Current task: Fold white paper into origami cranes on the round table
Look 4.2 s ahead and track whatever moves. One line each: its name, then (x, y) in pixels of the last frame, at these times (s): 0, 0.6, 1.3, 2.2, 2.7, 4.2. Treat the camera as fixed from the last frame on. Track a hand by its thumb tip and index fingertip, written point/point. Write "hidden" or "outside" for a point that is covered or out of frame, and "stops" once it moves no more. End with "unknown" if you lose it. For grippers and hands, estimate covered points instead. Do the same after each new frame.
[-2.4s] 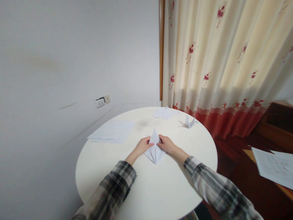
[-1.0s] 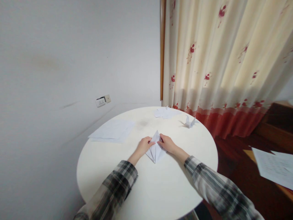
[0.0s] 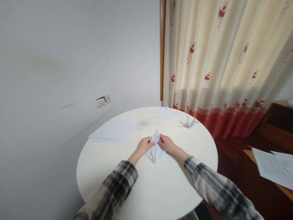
right hand: (159, 143)/(158, 141) (159, 143)/(158, 141) (159, 143)/(159, 141) (160, 143)/(159, 141) (161, 142)/(159, 135) (159, 142)/(156, 141)

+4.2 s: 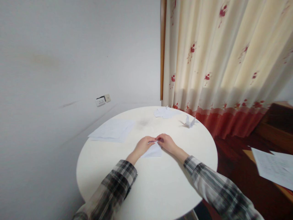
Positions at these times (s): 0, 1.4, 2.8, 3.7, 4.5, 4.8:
partly folded white origami paper: (154, 150) (157, 144) (157, 142) (151, 135) (155, 140) (156, 142)
left hand: (155, 143)/(157, 142) (160, 147)/(161, 140) (158, 150)/(160, 139) (148, 133)/(150, 131) (151, 135)/(150, 135) (151, 138)/(150, 139)
right hand: (159, 142)/(156, 140) (163, 139)/(161, 138) (163, 138)/(161, 138) (161, 133)/(159, 137) (160, 137)/(161, 138) (161, 138)/(160, 137)

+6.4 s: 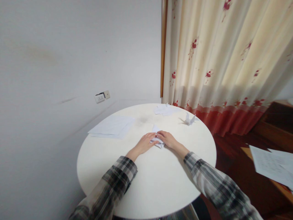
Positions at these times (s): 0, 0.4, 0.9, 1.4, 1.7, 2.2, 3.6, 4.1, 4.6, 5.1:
partly folded white origami paper: (157, 138) (157, 139) (154, 138) (156, 137) (156, 138) (156, 138) (150, 136) (152, 135) stops
left hand: (158, 142)/(158, 136) (155, 140)/(158, 138) (151, 135)/(151, 129) (156, 138)/(157, 138) (156, 142)/(159, 141) (155, 140)/(157, 133) (151, 137)/(151, 133) (151, 138)/(152, 136) (156, 142)/(154, 136) (158, 146)/(155, 137)
right hand: (158, 134)/(156, 135) (159, 132)/(156, 137) (158, 136)/(158, 140) (158, 134)/(158, 139) (157, 137)/(156, 138) (160, 131)/(157, 129) (163, 134)/(155, 135) (161, 135)/(156, 135) (162, 134)/(158, 135) (161, 137)/(156, 138)

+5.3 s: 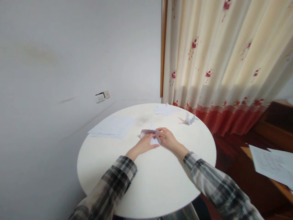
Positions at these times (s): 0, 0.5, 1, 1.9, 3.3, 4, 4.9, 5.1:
left hand: (158, 146)/(156, 137) (158, 144)/(158, 137) (159, 142)/(157, 140) (158, 144)/(156, 141) (155, 139)/(155, 136) (153, 139)/(154, 137) (157, 142)/(159, 138) (158, 145)/(160, 138)
right hand: (161, 137)/(156, 138) (158, 136)/(156, 137) (158, 136)/(157, 136) (156, 140)/(156, 139) (160, 135)/(158, 133) stops

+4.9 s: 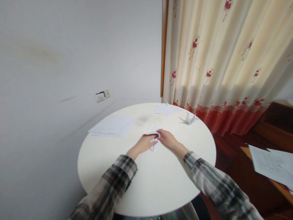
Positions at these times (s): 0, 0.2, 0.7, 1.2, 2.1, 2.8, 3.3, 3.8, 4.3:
left hand: (157, 142)/(159, 137) (158, 145)/(160, 137) (159, 149)/(160, 136) (159, 149)/(160, 137) (158, 140)/(158, 137) (158, 139)/(157, 137) (156, 138)/(156, 137) stops
right hand: (158, 139)/(156, 132) (159, 138)/(157, 132) (155, 146)/(156, 131) (157, 140)/(158, 131) (157, 139)/(155, 132) (156, 140)/(155, 134) (155, 141)/(153, 134) stops

